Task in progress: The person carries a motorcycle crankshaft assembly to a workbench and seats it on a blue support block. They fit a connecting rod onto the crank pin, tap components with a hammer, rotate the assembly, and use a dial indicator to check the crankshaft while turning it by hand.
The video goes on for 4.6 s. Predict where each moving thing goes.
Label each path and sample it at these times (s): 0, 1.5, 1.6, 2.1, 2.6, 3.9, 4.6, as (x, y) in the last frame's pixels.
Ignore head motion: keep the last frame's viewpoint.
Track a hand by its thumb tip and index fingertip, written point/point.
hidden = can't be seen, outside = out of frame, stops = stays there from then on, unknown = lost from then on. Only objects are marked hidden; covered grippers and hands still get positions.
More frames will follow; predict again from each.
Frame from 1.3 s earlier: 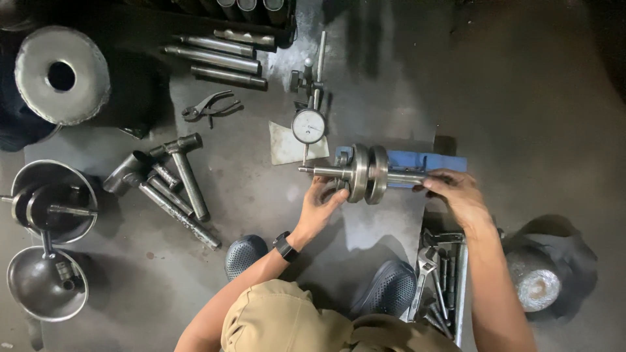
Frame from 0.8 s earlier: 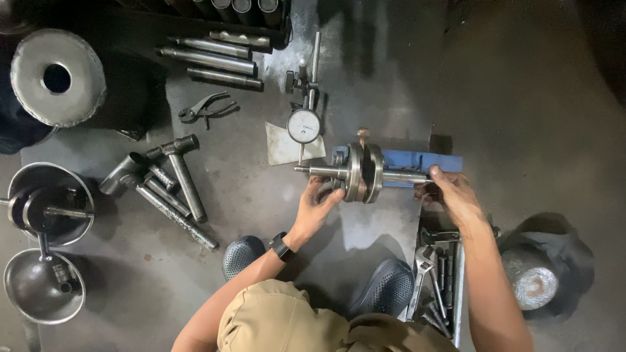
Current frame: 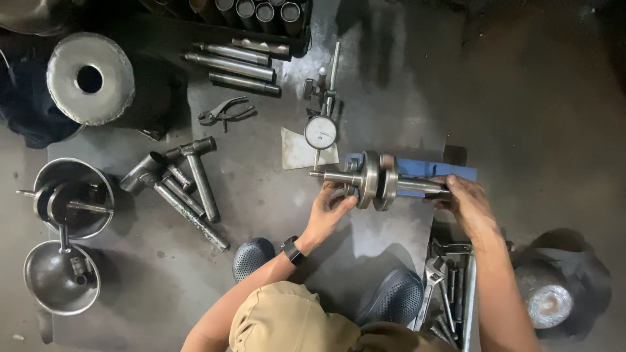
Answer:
steel crankshaft assembly with connecting rod: (378, 182) (377, 182) (376, 182) (509, 293) (484, 280) (105, 239) (136, 169)
large long-handled metal hammer: (176, 201) (176, 201) (176, 201) (176, 201) (176, 201) (218, 188) (127, 162)
left hand: (354, 199)/(351, 183) (341, 191)/(338, 181) (339, 184)/(340, 181) outside/(602, 264) (365, 267)/(389, 280) (90, 260)/(111, 250) (109, 180)/(134, 183)
right hand: (450, 176)/(434, 181) (426, 173)/(429, 154) (398, 172)/(407, 152) (488, 259)/(465, 198) (373, 260)/(347, 178) (219, 214)/(225, 209) (104, 171)/(98, 136)

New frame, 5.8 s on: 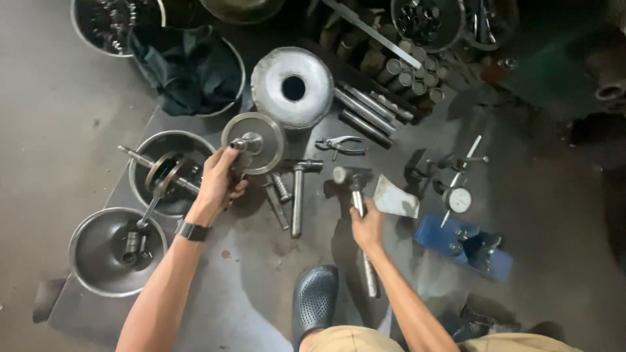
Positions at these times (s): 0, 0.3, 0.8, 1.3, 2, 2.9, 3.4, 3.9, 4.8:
steel crankshaft assembly with connecting rod: (252, 144) (262, 167) (521, 288) (490, 266) (450, 245) (440, 246) (441, 247) (437, 246) (434, 244)
large long-handled metal hammer: (361, 217) (344, 194) (344, 187) stops
left hand: (234, 149)/(242, 151) (238, 176)/(251, 178) (464, 255)/(478, 233) (450, 251)/(448, 251) (419, 238)/(417, 237) (430, 256)/(419, 238) (430, 257)/(414, 240) (430, 256)/(414, 237) (433, 259)/(418, 237)
right hand: (353, 205)/(360, 201) (348, 179)/(348, 167) (536, 322)/(552, 306) (518, 292)/(525, 279) (478, 267)/(479, 254) (481, 263)/(474, 263) (482, 269)/(477, 258) (486, 258)/(470, 263) (473, 266)/(471, 264)

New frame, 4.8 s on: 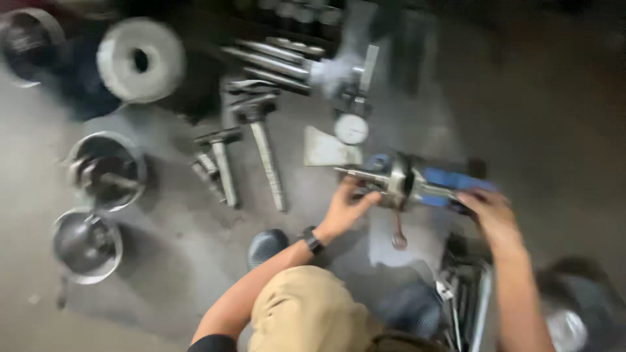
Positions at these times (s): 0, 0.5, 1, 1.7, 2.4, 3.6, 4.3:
steel crankshaft assembly with connecting rod: (400, 183) (412, 189) (421, 194) (406, 206) (405, 207) (405, 202) (403, 195)
dial indicator on magnetic stand: (351, 128) (351, 128) (351, 128) (359, 142) (355, 148) (352, 140) (352, 140)
left hand: (378, 199)/(370, 179) (374, 177)/(368, 162) (348, 150)/(339, 104) (346, 128)/(345, 94) (348, 127)/(344, 94) (348, 192)/(344, 168) (379, 211)/(371, 180)

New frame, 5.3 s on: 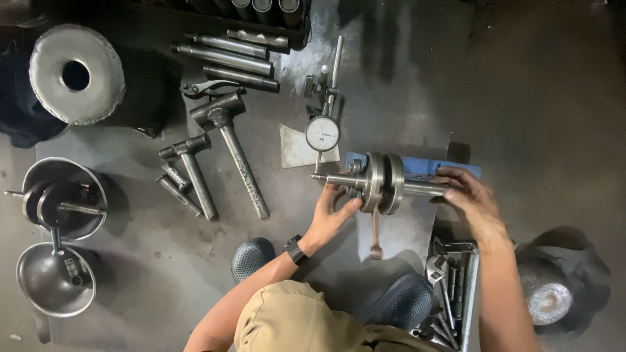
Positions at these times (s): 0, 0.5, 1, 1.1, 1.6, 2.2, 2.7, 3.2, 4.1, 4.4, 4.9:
steel crankshaft assembly with connecting rod: (382, 184) (380, 183) (383, 183) (383, 182) (395, 218) (498, 284) outside outside (399, 254) (385, 232) (380, 219)
left hand: (358, 204)/(347, 171) (355, 201)/(348, 174) (355, 201)/(348, 176) (351, 197)/(345, 173) (349, 206)/(352, 196) (552, 261)/(521, 252) (482, 284)/(474, 250) (418, 269)/(410, 248) (352, 253)/(354, 230) (347, 233)/(350, 226) (345, 221)/(347, 217)
right hand: (439, 196)/(440, 175) (442, 184)/(438, 184) (445, 189)/(441, 173) (451, 181)/(441, 173) (464, 243)/(466, 229) (515, 336)/(498, 237) outside (572, 345)/outside (450, 286)/(450, 252) (429, 256)/(431, 232) (414, 237)/(414, 217)

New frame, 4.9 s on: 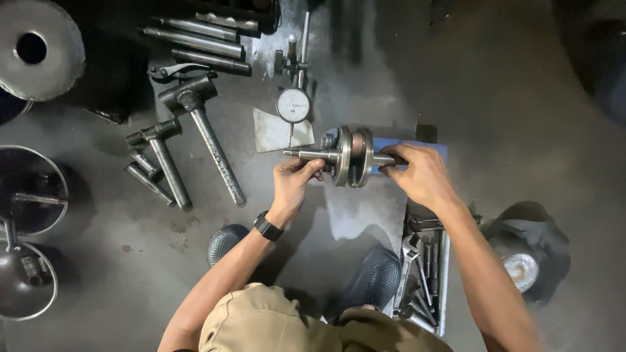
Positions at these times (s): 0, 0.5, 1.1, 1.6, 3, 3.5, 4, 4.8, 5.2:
steel crankshaft assembly with connecting rod: (353, 156) (347, 160) (352, 163) (352, 162) (354, 161) (354, 161) (356, 158) (372, 179) (393, 227)
left hand: (320, 163)/(322, 160) (325, 176)/(314, 152) (330, 178)/(323, 156) (330, 178)/(324, 159) (331, 177)/(325, 158) (331, 177)/(325, 159) (320, 165)/(320, 159) (243, 170)/(245, 154) (352, 140)/(411, 170)
right hand: (387, 169)/(386, 151) (407, 163)/(408, 154) (408, 165)/(406, 165) (409, 170)/(404, 157) (414, 159)/(409, 164) (407, 175)/(410, 158) (362, 107)/(362, 118) (385, 178)/(384, 178) (548, 235)/(512, 209)

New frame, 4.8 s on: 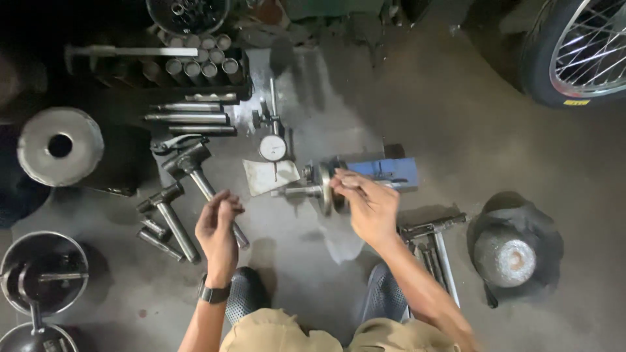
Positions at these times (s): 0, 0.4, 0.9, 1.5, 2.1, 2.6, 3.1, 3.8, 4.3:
steel crankshaft assembly with connecting rod: (333, 187) (339, 208) (327, 193) (320, 185) (321, 190) (328, 196) (331, 206) (329, 201) (334, 208)
dial indicator on magnetic stand: (272, 147) (272, 147) (272, 147) (272, 147) (272, 147) (272, 147) (270, 175) (281, 168) (283, 172)
left hand: (231, 202)/(232, 190) (306, 156)/(355, 170) (275, 194)/(277, 172) (286, 199)/(287, 195) (287, 201)/(288, 197) (259, 189)/(247, 165) (259, 159)/(254, 127) (272, 153)/(260, 123) (278, 155)/(261, 124)
right hand: (342, 184)/(342, 184) (409, 172)/(391, 164) (371, 209)/(368, 191) (355, 186)/(355, 173) (351, 190)/(350, 181) (359, 193)/(353, 186) (360, 204)/(350, 190) (353, 208)/(352, 189) (365, 197)/(367, 205)

